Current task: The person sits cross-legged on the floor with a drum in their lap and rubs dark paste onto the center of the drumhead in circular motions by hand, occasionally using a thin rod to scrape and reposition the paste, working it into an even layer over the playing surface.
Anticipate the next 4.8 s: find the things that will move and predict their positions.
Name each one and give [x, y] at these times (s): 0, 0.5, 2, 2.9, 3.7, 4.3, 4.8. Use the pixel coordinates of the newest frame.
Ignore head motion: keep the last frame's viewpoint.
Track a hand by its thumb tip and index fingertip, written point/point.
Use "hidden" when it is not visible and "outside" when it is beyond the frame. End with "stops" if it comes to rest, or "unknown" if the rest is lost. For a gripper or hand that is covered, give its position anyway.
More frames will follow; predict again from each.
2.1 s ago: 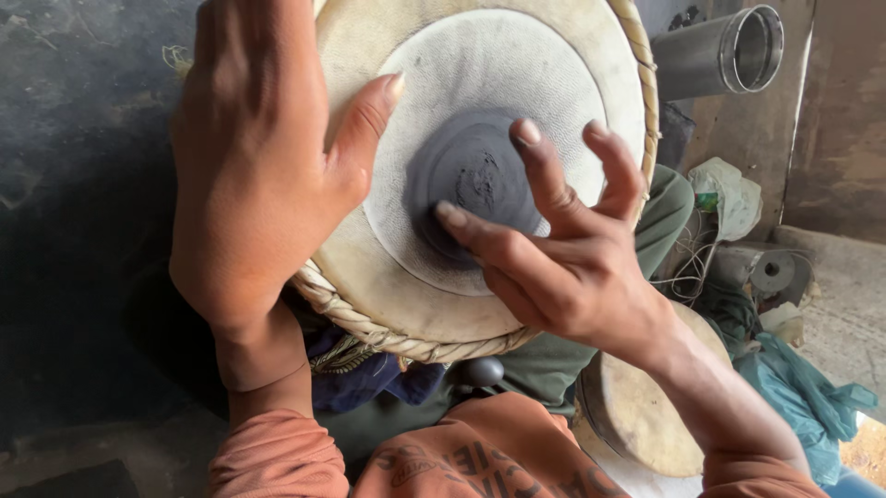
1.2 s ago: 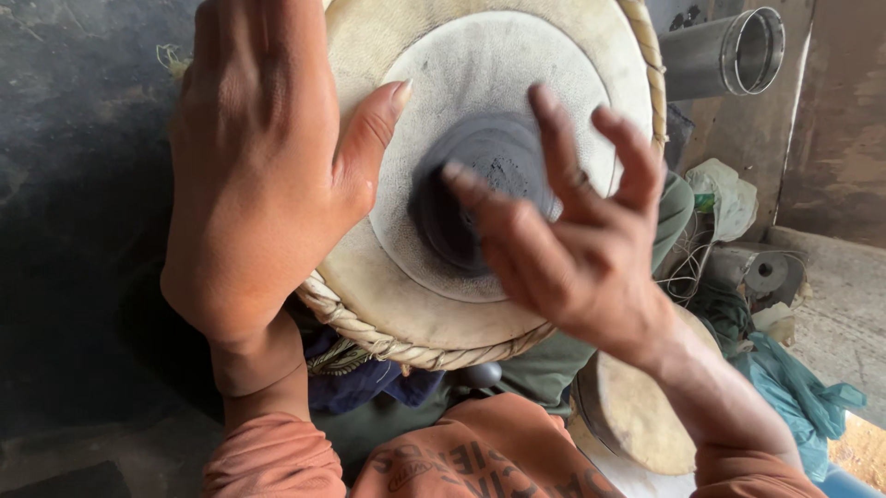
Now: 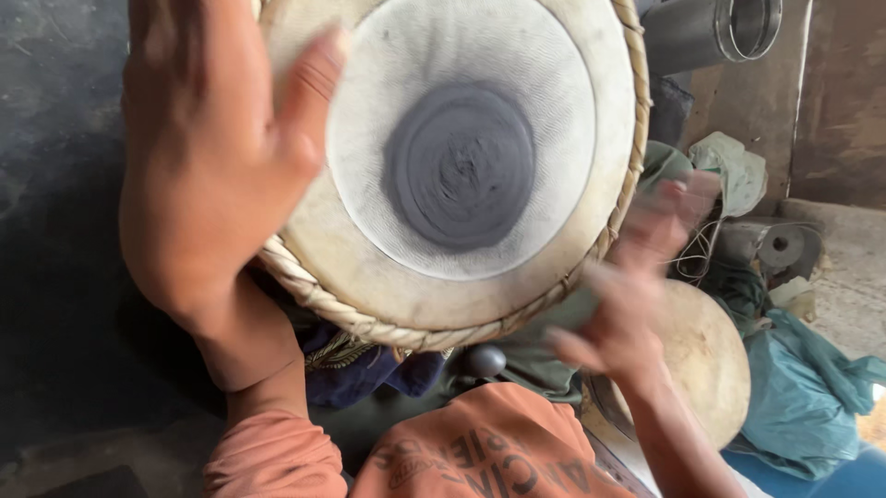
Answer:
drum with black center patch: [450, 142] [420, 118] [431, 119] stops
yellow, red and navy cloth: [371, 371] [371, 371] [512, 346] outside stops
thin flexible metal scraper strip: hidden hidden hidden outside [625, 318] [698, 293] [706, 300]
left hand: [319, 78]/outside [218, 48]/[202, 45] [345, 303]/[353, 286] [37, 117]/[34, 83] [574, 363]/[539, 366] [623, 348]/[584, 349] [630, 364]/[582, 359]
right hand: [550, 314]/[566, 238] [543, 314]/[569, 219] [504, 304]/[493, 288] [598, 288]/[654, 241] [623, 348]/[573, 285] [643, 297]/[647, 229] [642, 341]/[737, 304]

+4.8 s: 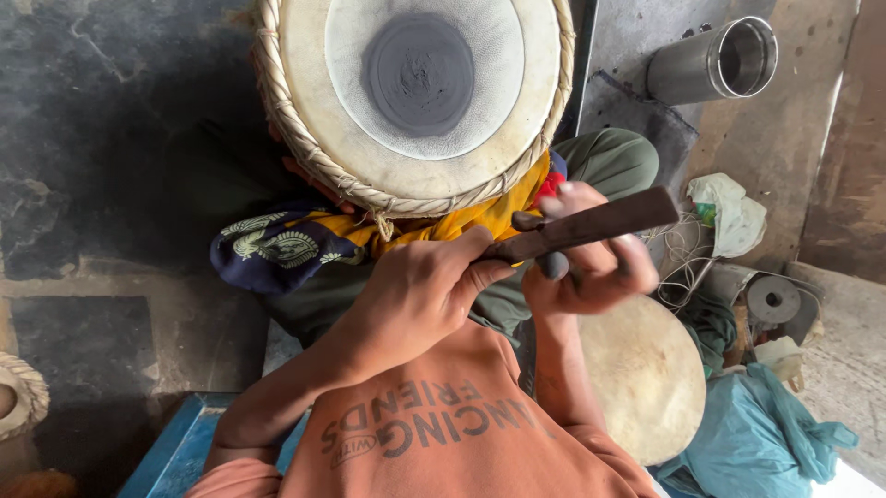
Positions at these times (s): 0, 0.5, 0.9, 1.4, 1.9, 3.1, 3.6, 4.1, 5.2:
thin flexible metal scraper strip: [581, 227] [623, 229] [584, 204] [549, 196] [441, 139] [435, 33] [442, 93] [442, 83] [438, 102]
left hand: [512, 267]/[481, 264] [542, 270]/[518, 260] [505, 224]/[484, 222] [449, 225]/[459, 203] [368, 190]/[373, 160] [350, 114]/[368, 46] [358, 160]/[374, 97] [362, 163]/[376, 105] [354, 149]/[372, 96]
right hand: [530, 258]/[608, 237] [600, 229]/[614, 186] [596, 231]/[648, 187] [607, 185]/[613, 183] [686, 158]/[681, 156] [499, 87]/[503, 58] [506, 122]/[506, 104] [511, 122]/[519, 123] [509, 125]/[514, 121]

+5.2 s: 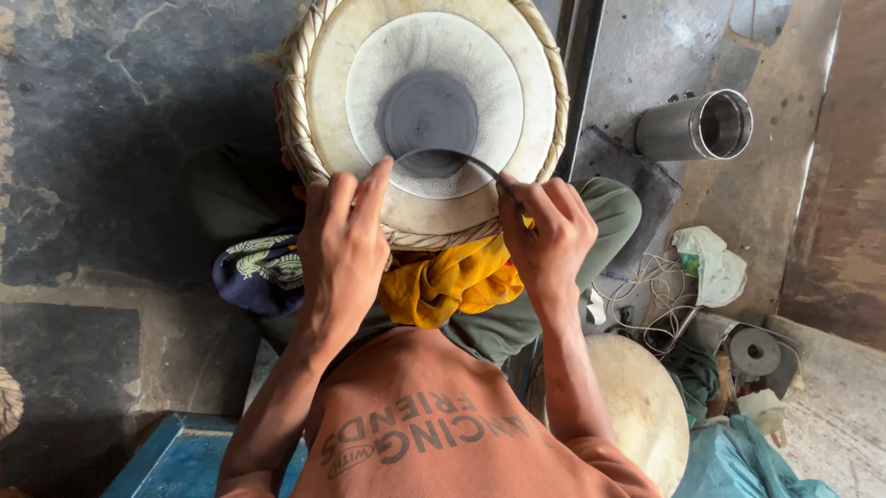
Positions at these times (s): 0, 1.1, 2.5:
thin flexible metal scraper strip: [443, 151] [607, 168] [327, 117]
left hand: [363, 188]/[384, 142] [514, 273]/[517, 259] [326, 199]/[323, 186]
right hand: [506, 175]/[511, 172] [587, 212]/[561, 191] [653, 207]/[654, 196]

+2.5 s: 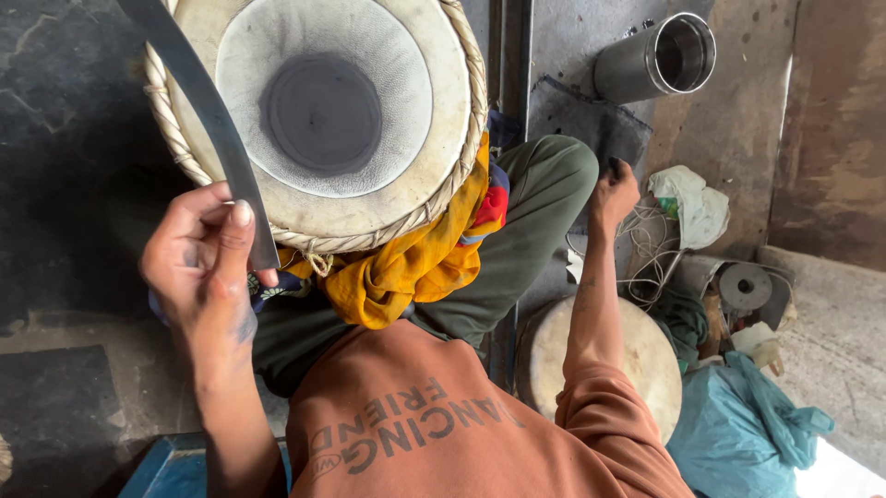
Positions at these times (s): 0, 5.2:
right hand: [620, 152]/[620, 140] [355, 177]/[345, 120]

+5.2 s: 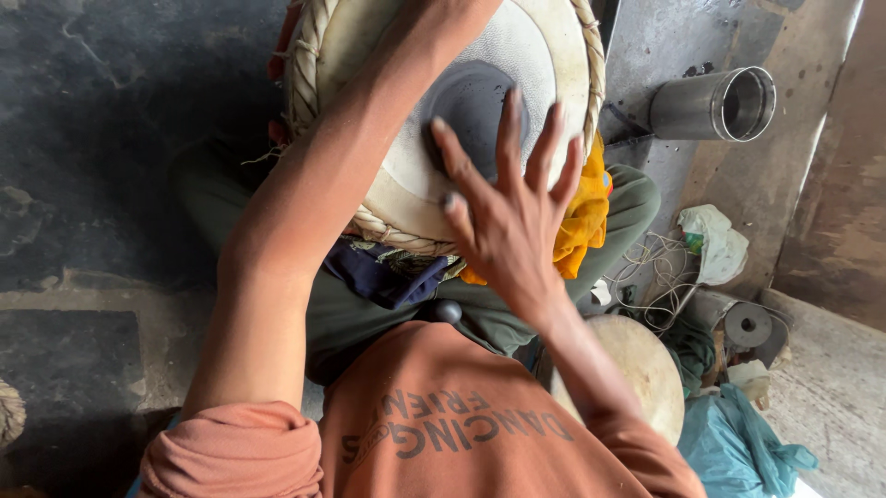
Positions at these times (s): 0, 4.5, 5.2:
yellow, red and navy cloth: [436, 270] [493, 262] [394, 263]
right hand: [454, 194]/[448, 135] [490, 238]/[494, 232] [498, 256]/[492, 243]

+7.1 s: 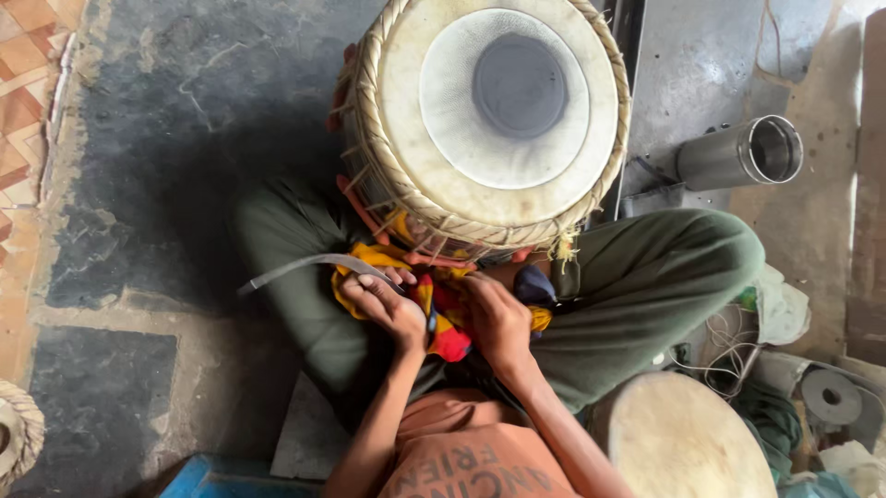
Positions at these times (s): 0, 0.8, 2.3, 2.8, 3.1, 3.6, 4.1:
drum with black center patch: [485, 122] [485, 122] [474, 128] [442, 133] [473, 122] [510, 138] [505, 142]
yellow, red and navy cloth: [440, 307] [453, 286] stops
thin flexible metal scraper strip: [321, 259] [190, 203] hidden hidden hidden hidden hidden
left hand: [364, 265]/[372, 266] [222, 230]/[230, 238] outside unknown
right hand: [492, 280]/[488, 269] [549, 259]/[547, 244] [643, 62]/[641, 23] [617, 89]/[607, 73] [644, 90]/[627, 105] [661, 32]/outside [508, 53]/[506, 16]

